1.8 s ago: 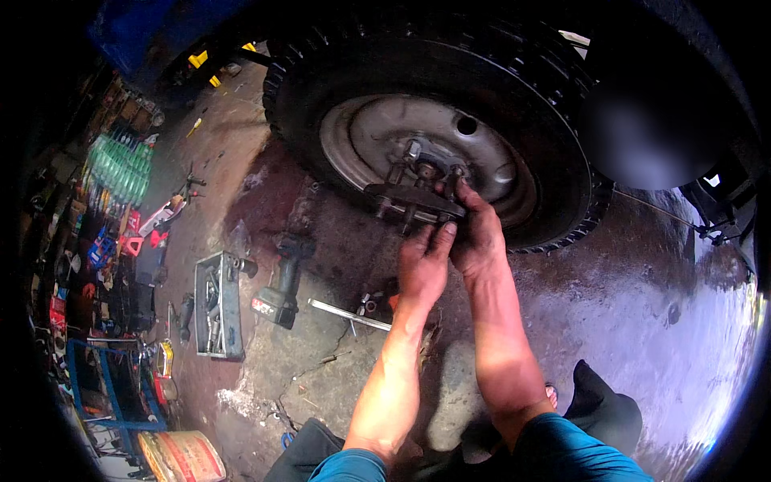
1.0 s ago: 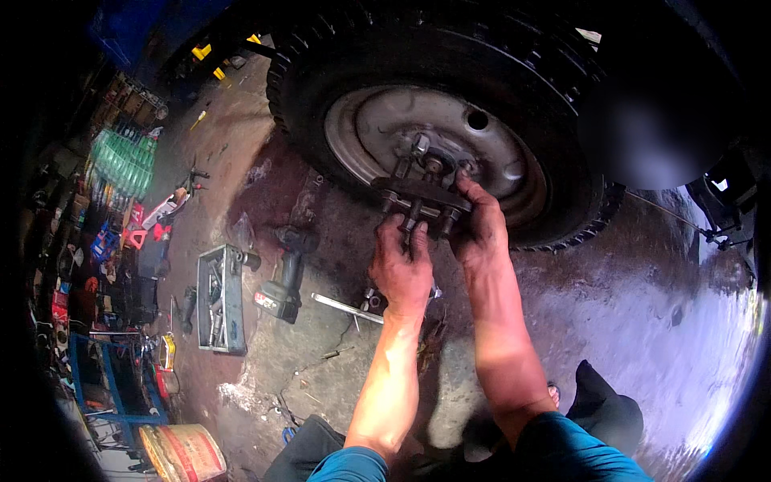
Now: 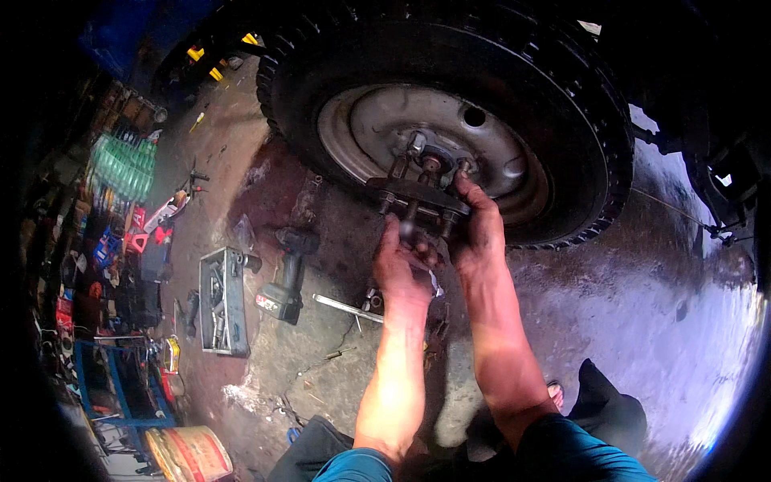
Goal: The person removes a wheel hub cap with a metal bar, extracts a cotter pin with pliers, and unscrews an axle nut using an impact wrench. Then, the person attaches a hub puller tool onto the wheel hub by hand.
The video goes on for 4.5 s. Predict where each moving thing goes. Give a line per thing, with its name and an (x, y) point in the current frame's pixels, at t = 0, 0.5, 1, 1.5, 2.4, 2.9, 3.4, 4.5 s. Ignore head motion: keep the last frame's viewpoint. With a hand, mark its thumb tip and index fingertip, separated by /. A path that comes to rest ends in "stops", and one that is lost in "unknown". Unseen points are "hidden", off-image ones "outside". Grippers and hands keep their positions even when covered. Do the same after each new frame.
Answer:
left hand: (386, 220)/(404, 219) (387, 219)/(403, 217) (381, 220)/(397, 218) (421, 240)/(423, 235) (457, 226)/(462, 246) (454, 225)/(454, 225) (454, 223)/(450, 221) (440, 214)/(449, 236)
right hand: (466, 174)/(445, 169) (466, 177)/(442, 172) (468, 174)/(447, 170) (468, 174)/(448, 169) (477, 175)/(457, 177) (467, 176)/(443, 172) (471, 176)/(447, 175) (474, 185)/(454, 188)

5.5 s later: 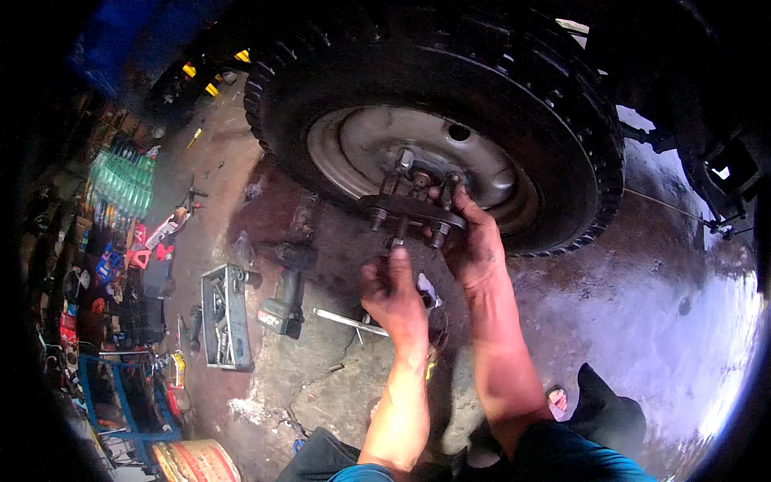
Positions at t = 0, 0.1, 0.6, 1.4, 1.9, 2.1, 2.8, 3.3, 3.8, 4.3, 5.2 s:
left hand: (397, 249)/(392, 252) (404, 236)/(399, 237) (404, 226)/(406, 231) (402, 227)/(405, 232) (405, 222)/(408, 232) (408, 223)/(411, 235) (409, 223)/(409, 232) (410, 224)/(410, 231) (407, 225)/(407, 232) (411, 225)/(408, 224) (411, 225)/(406, 223)

